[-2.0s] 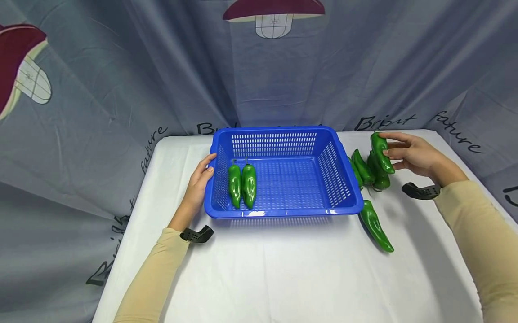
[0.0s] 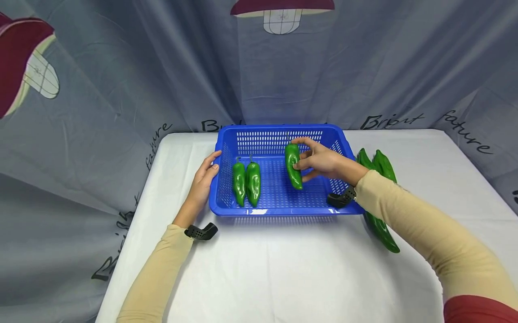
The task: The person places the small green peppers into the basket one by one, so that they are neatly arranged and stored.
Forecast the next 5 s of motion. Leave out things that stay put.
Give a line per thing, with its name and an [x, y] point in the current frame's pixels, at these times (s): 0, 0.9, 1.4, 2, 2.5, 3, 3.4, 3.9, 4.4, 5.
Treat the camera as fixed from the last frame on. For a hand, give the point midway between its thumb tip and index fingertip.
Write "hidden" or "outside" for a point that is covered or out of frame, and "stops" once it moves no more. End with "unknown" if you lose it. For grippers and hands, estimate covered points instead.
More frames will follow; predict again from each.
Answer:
small green pepper: [293, 166] [274, 174] [271, 176] stops
right hand: [298, 155] [277, 164] [274, 167] [273, 168] [272, 168] [274, 165] [285, 162] [275, 167] stops

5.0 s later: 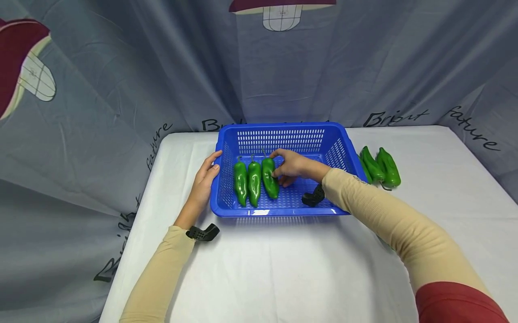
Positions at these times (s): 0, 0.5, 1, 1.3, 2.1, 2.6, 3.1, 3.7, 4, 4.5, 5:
right hand: [276, 168] [275, 169] [275, 171] [276, 170] [327, 141] [383, 134] [407, 143] [407, 155] [401, 158] [392, 164] [392, 165]

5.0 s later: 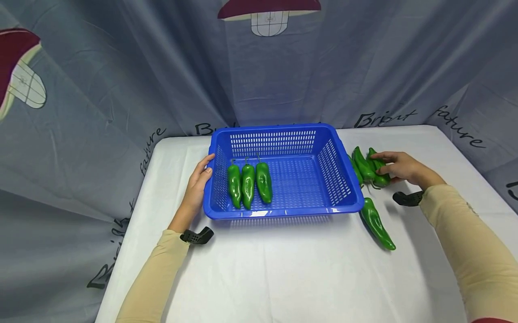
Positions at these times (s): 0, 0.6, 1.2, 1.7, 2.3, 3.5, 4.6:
stout green pepper: [378, 168] [380, 168] [383, 157] [369, 146] [342, 148] [294, 163] [282, 172]
right hand: [382, 164] [385, 164] [387, 150] [374, 139] [347, 140] [296, 159] [284, 167]

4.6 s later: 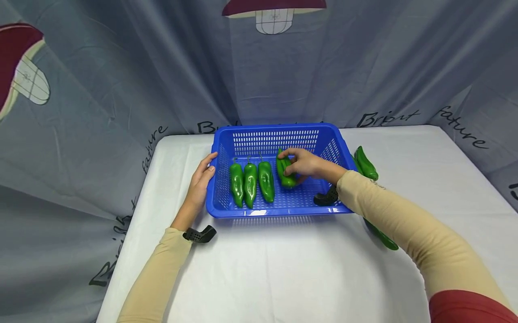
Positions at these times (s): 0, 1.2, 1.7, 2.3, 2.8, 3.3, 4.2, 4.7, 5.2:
right hand: [286, 166] [279, 173] [280, 172] [283, 173] [287, 165] [311, 143] [372, 137] [394, 165] [404, 190]

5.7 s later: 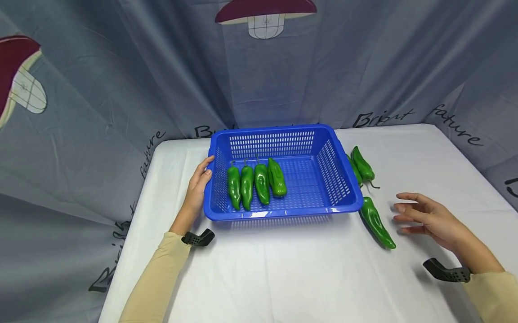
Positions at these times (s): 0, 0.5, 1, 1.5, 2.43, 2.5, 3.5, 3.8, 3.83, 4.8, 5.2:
long curved green pepper: [376, 223] [376, 223] [372, 224] [369, 224] [364, 223] [364, 223] [369, 224] [376, 216] [377, 216] [373, 171] [350, 160]
right hand: [402, 204] [387, 208] [379, 207] [375, 205] [367, 203] [366, 203] [370, 205] [380, 200] [381, 199] [377, 154] [352, 142]

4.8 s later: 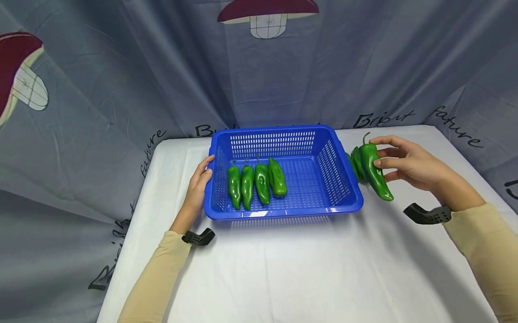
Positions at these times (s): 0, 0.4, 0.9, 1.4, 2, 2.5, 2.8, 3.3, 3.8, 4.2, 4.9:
long curved green pepper: [374, 171] [351, 160] [322, 160] [303, 167] [298, 171] [294, 175] stops
right hand: [378, 154] [353, 142] [323, 145] [304, 153] [298, 160] [295, 163] [293, 165] [293, 166] [292, 164] [300, 155] [365, 132]

